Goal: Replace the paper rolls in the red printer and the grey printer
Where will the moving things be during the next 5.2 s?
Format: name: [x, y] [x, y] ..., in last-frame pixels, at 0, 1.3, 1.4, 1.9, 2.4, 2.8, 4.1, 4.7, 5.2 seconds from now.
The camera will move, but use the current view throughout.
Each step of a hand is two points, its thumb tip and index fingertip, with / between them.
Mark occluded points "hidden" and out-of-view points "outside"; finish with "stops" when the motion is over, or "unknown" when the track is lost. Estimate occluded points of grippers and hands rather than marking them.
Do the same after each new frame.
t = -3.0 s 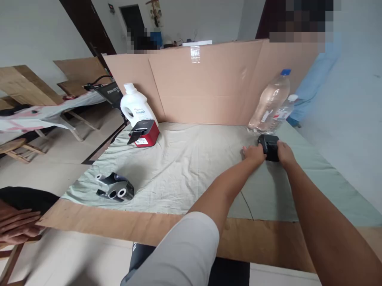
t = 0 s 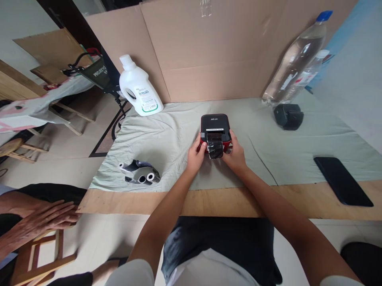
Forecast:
red printer with black lid: [215, 133] [215, 132] [215, 132] [214, 133] [212, 133] [210, 130] [205, 133] stops
white paper roll with black tail: hidden hidden hidden hidden hidden [213, 137] [144, 138] [150, 144] [150, 144]
left hand: [206, 141]/[204, 132] [203, 141]/[205, 139] [202, 140]/[204, 140] [194, 135]/[203, 140] [195, 137]/[204, 138] [196, 137]/[204, 137] [205, 140]/[207, 135] [200, 136]/[209, 137] [201, 139]/[207, 138]
right hand: [217, 150]/[229, 128] [218, 150]/[225, 132] [218, 151]/[225, 132] [218, 151]/[225, 133] [230, 141]/[226, 124] [222, 126]/[218, 118] [148, 145]/[146, 142] [141, 171]/[140, 167] [158, 177]/[156, 175]

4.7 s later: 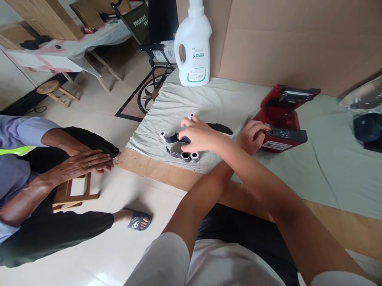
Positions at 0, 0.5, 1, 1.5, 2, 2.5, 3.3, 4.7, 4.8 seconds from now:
red printer with black lid: [282, 122] [284, 123] [300, 121] [300, 121] [300, 121] [300, 121] [298, 129] [290, 129] [290, 130]
black-coated paper roll: [195, 156] [202, 155] [260, 141] [287, 145] [292, 122] [276, 123] hidden hidden hidden
right hand: [185, 146]/[184, 142] [200, 158]/[197, 156] [259, 147]/[275, 141] [297, 156]/[297, 153] [289, 127]/[283, 120] [273, 123]/[268, 121] [301, 112]/[305, 107] [297, 126]/[294, 121] [297, 126]/[294, 121]

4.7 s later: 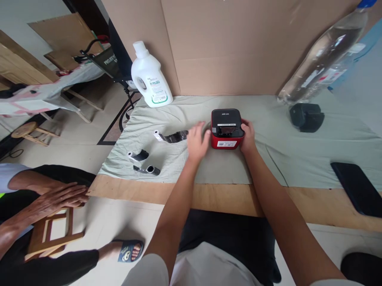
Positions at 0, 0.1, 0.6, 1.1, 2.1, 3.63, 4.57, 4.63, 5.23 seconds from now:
red printer with black lid: [227, 129] [227, 129] [227, 129] [227, 130] [227, 130] [165, 107] stops
small dark grey printer: [306, 117] [306, 117] [306, 117] [306, 117] [306, 117] [306, 117] [306, 115] [306, 114] [236, 130]
white paper roll with black tail: [159, 136] [159, 136] [161, 139] [156, 152] [152, 157] stops
left hand: [205, 132]/[204, 123] [183, 130]/[183, 121] [162, 142]/[162, 136] [160, 155]/[156, 149] unknown
right hand: [242, 124]/[240, 120] [241, 124]/[240, 120] [242, 122]/[240, 120] [243, 122]/[240, 122] [235, 141]/[236, 133] [174, 114]/[174, 109] [293, 124]/[322, 114] [293, 124]/[323, 114] [229, 138]/[244, 131]

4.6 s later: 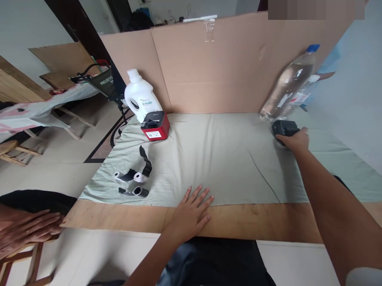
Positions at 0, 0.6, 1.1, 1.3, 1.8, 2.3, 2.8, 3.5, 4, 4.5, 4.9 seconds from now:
small dark grey printer: [285, 130] [224, 147] [215, 148] [215, 150] [216, 151] [216, 152] [216, 153] [215, 152] [216, 151] [216, 151] [215, 148]
left hand: [210, 215]/[215, 198] [210, 215]/[214, 197] [209, 214]/[214, 197] [209, 213]/[213, 196] [196, 152]/[198, 151] [205, 150]/[206, 146] [206, 150]/[206, 148] [206, 150]/[206, 147] [204, 147]/[208, 146] [203, 143]/[209, 141] [205, 145]/[209, 140]
right hand: [275, 139]/[299, 130] [218, 155]/[231, 147] [206, 156]/[221, 149] [206, 159]/[221, 150] [220, 143]/[222, 135] [223, 146]/[225, 135] [223, 147]/[225, 135] [221, 145]/[223, 135] [222, 141]/[222, 135] [224, 141]/[225, 131] [225, 140]/[226, 132]

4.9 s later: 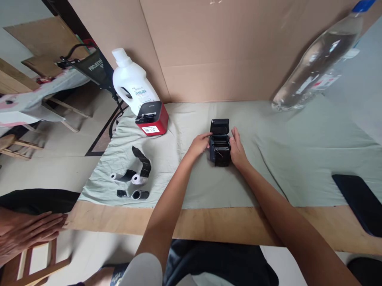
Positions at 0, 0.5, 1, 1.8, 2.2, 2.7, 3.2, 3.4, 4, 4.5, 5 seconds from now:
white paper roll with black tail: [138, 180] [138, 180] [138, 180] [138, 180] [138, 180] [138, 177] [139, 175] [139, 174] [125, 168] [199, 154] [209, 150]
black paper roll with glossy tail: [220, 143] [220, 143] [220, 143] [209, 137] [202, 134] [154, 150] [159, 159] stops
left hand: [208, 141]/[212, 134] [209, 138]/[213, 133] [213, 139]/[212, 132] [218, 141]/[223, 135] [208, 139]/[207, 130] [158, 156]/[153, 153] [156, 152]/[147, 149] [144, 170]/[136, 169] [139, 169]/[133, 164] [206, 141]/[198, 143] [216, 153]/[210, 147]
right hand: [231, 137]/[232, 126] [230, 136]/[231, 126] [229, 136]/[229, 128] [230, 135]/[226, 130] [234, 134]/[227, 128] [232, 134]/[225, 131] [233, 133]/[225, 133] [233, 134]/[225, 133] [233, 134]/[225, 135] [235, 135]/[225, 135] [230, 131]/[225, 129]

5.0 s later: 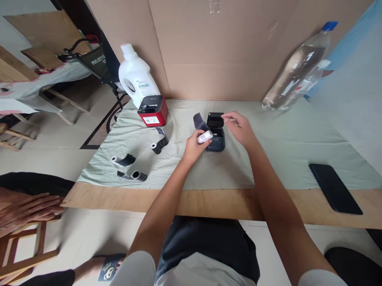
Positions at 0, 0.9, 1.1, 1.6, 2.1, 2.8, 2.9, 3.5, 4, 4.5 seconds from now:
white paper roll with black tail: [205, 137] [212, 139] [211, 134] [216, 127] [213, 132] [212, 131] [214, 131] hidden hidden hidden
left hand: [210, 141]/[206, 135] [214, 141]/[211, 143] [213, 143]/[207, 139] [213, 144]/[211, 136] [213, 144]/[208, 141] [212, 148]/[212, 137] [213, 149]/[211, 140] [216, 153]/[220, 148] [215, 152]/[221, 147] [202, 134]/[205, 129]
right hand: [223, 120]/[219, 119] [214, 143]/[211, 143] [215, 137]/[210, 134] [218, 130]/[214, 126] [218, 131]/[215, 128] [214, 130]/[220, 113] [216, 125]/[226, 110] [219, 131]/[218, 124] [218, 134]/[218, 127] [221, 133]/[223, 131]

